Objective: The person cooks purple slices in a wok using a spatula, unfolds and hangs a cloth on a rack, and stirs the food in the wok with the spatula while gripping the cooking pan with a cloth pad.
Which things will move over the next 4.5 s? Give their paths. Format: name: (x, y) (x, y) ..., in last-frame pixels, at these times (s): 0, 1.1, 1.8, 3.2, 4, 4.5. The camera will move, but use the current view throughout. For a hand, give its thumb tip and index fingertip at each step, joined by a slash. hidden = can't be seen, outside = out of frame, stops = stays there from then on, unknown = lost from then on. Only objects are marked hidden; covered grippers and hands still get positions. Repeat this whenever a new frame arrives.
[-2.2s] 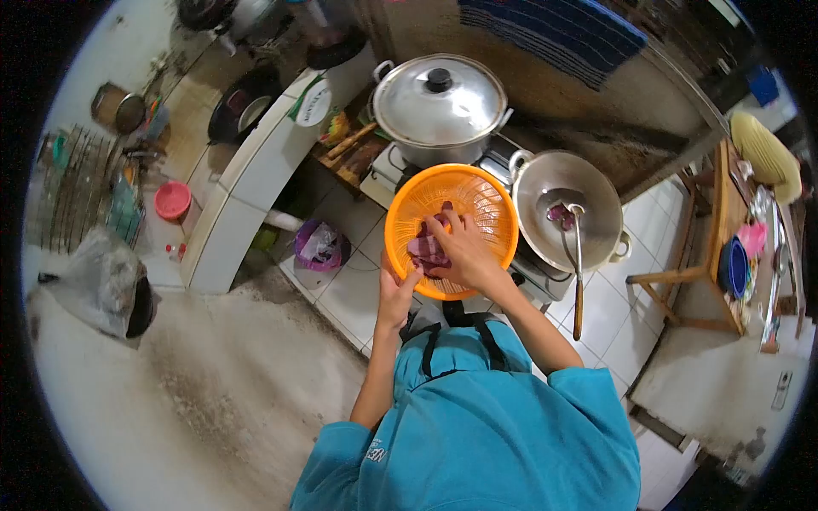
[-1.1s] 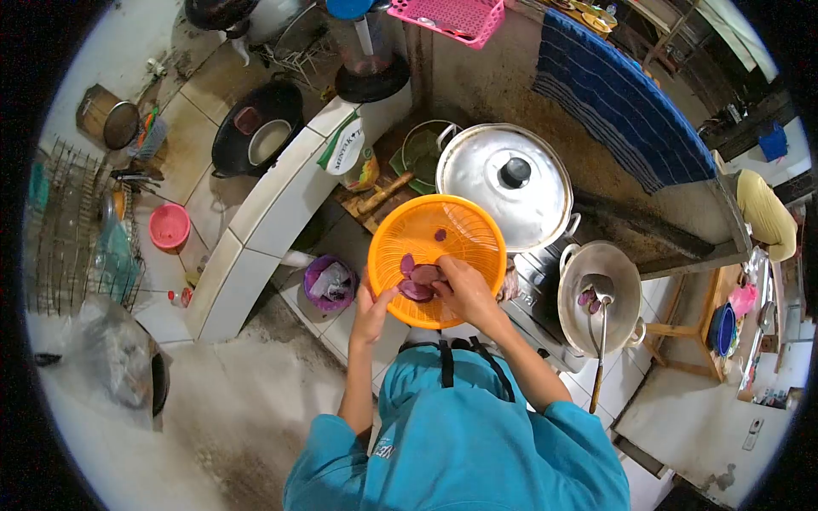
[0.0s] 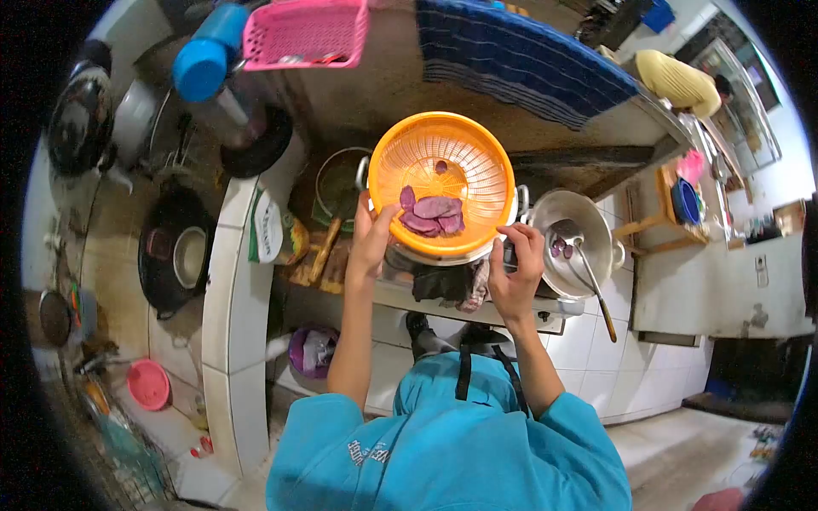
orange plastic colander: (440, 183) (451, 156) stops
long metal spatula: (591, 278) (587, 272) (594, 274) (616, 272) (615, 273) (588, 268)
red and white checkered cloth: (478, 286) (478, 286) (478, 286) (503, 278) (493, 290) (464, 308)
left hand: (397, 204)/(385, 185) (367, 217)/(378, 214) (484, 294)/(473, 276) (494, 292)/(488, 275) (464, 286)/(480, 274) (433, 309)/(447, 289)
right hand: (500, 244)/(504, 230) (610, 312)/(621, 304) (623, 307)/(627, 303) (650, 300)/(654, 294) (643, 308)/(649, 304) (614, 317)/(618, 307)

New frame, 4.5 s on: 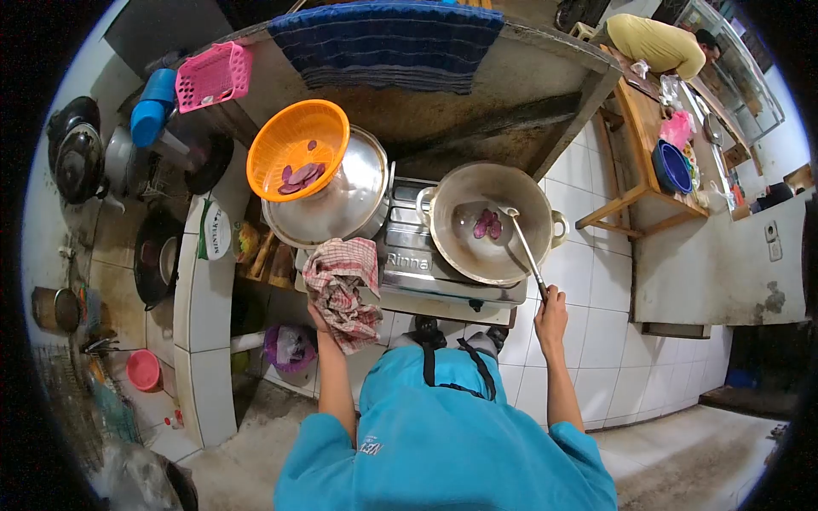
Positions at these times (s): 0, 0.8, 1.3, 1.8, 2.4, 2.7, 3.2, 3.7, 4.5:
red and white checkered cloth: (343, 290) (331, 297) (309, 364) (241, 399) (167, 397) (154, 388) (110, 340) (104, 337) (97, 333)
left hand: (307, 290)/(325, 272) (293, 311)/(305, 286) (319, 390)/(295, 367) (231, 423)/(220, 409) (158, 411)/(154, 397) (161, 401)/(161, 391) (118, 368)/(115, 366) (111, 368)/(116, 371) (93, 367)/(91, 363)
right hand: (545, 303)/(549, 291) (532, 290)/(544, 274) (322, 354)/(325, 359) (229, 355)/(226, 359) (158, 383)/(157, 379) (133, 372)/(131, 370) (96, 320)/(96, 319) (80, 306)/(84, 305) (78, 290)/(82, 293)

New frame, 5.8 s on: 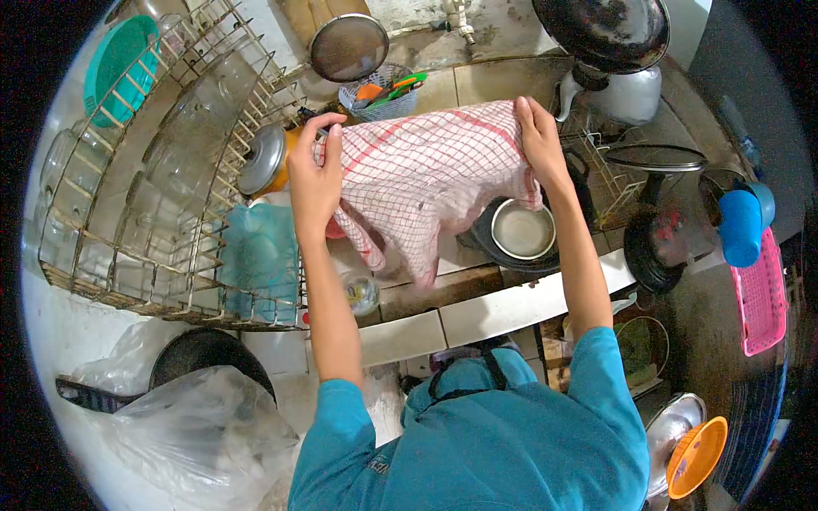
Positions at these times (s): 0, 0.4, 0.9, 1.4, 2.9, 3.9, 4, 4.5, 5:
red and white checkered cloth: (428, 179) (455, 173) (401, 195) (386, 229) (443, 255) (535, 488) (581, 510) hidden hidden
left hand: (337, 129)/(339, 119) (400, 198)/(393, 165) (365, 140)/(377, 127) (332, 200)/(355, 188) (364, 265)/(373, 230) (475, 497)/(491, 457) outside/(539, 474) unknown
right hand: (519, 101)/(516, 118) (519, 85)/(528, 80) (476, 180)/(477, 198) (448, 235)/(434, 233) (557, 270)/(553, 253) outside/(606, 505) outside unknown

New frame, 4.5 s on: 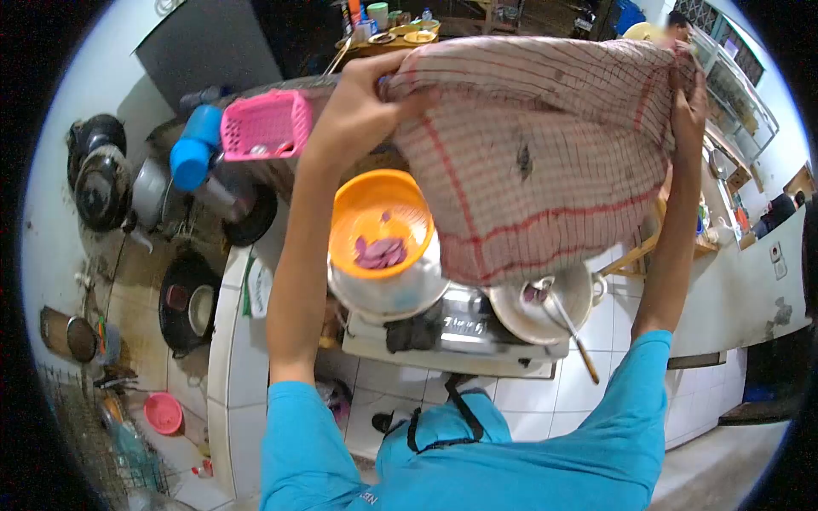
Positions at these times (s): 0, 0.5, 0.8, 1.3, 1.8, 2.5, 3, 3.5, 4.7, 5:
red and white checkered cloth: (530, 153) (576, 126) (576, 133) (574, 137) (562, 144) stops
left hand: (438, 102)/(434, 63) (539, 96)/(535, 83) (518, 96)/(521, 93) (509, 98)/(504, 93) (508, 140)/(506, 129) (174, 344)/(173, 331) (271, 450)/(277, 448) (271, 436)/(266, 426) (424, 363)/(422, 347) (422, 348)/(422, 332)
right hand: (677, 72)/(681, 52) (637, 123)/(645, 117) (654, 127)/(657, 127) (655, 158)/(657, 162) (635, 187)/(640, 192) (427, 259)/(421, 256) (297, 444)/(289, 436) (301, 422)/(290, 422) (561, 374)/(566, 361) (578, 362)/(590, 347)

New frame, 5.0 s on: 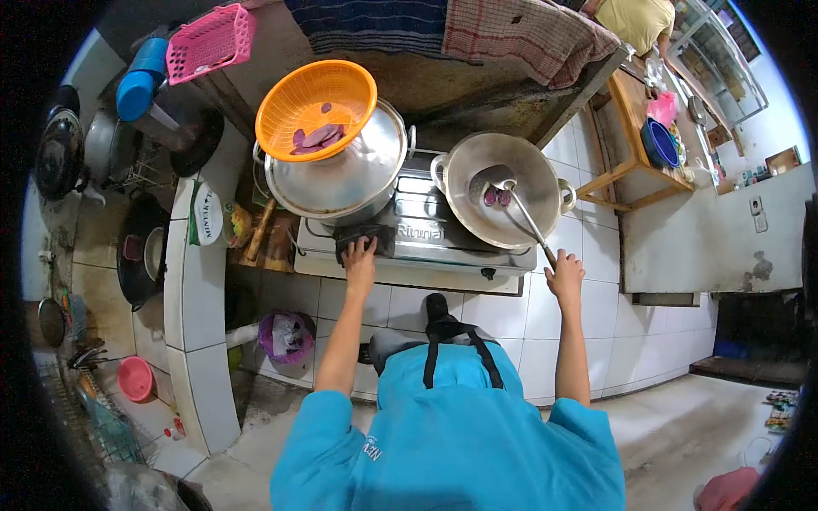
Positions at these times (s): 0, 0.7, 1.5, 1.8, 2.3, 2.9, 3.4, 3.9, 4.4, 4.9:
long metal spatula: (528, 218) (534, 219) (569, 218) (542, 220) (546, 225) (545, 224) (558, 220) (543, 217) (540, 225) (542, 224)
dark gray cloth pad: (364, 240) (376, 265) (400, 240) (398, 248) (406, 246) (406, 243) (400, 250) (399, 247) (404, 243) (408, 237)
left hand: (374, 256)/(373, 239) (357, 260)/(373, 252) (390, 232)/(397, 231) (389, 237)/(392, 236) (398, 234)/(401, 235) (399, 231)/(399, 230) (390, 239)/(393, 241) (391, 236)/(390, 238) (395, 231)/(394, 233) (404, 222)/(397, 225)
right hand: (548, 272)/(561, 256) (561, 260)/(568, 255) (606, 223)/(615, 229) (581, 234)/(585, 240) (583, 254)/(589, 257) (582, 239)/(588, 244) (588, 239)/(598, 244) (580, 237)/(589, 245) (573, 252)/(582, 261) (576, 247)/(584, 253)

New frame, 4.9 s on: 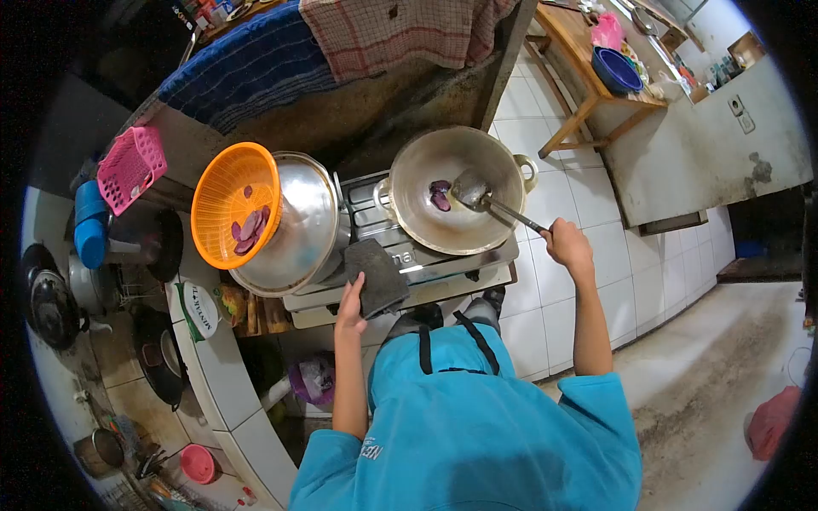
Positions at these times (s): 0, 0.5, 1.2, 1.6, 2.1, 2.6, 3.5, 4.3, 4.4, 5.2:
long metal spatula: (509, 212) (507, 219) (496, 224) (482, 228) (477, 231) (508, 221) (500, 223) (489, 229) (486, 225) (528, 216)
dark gray cloth pad: (376, 276) (377, 270) (374, 274) (374, 273) (375, 273) (378, 271) (375, 274) (380, 262) stops
right hand: (546, 234)/(558, 237) (545, 247)/(557, 252) (542, 255)/(548, 259) (535, 261)/(540, 266) (522, 263)/(533, 271) (544, 256)/(554, 264) (530, 255)/(539, 264) (522, 257)/(530, 266) (521, 258)/(529, 267) (567, 256)/(573, 265)

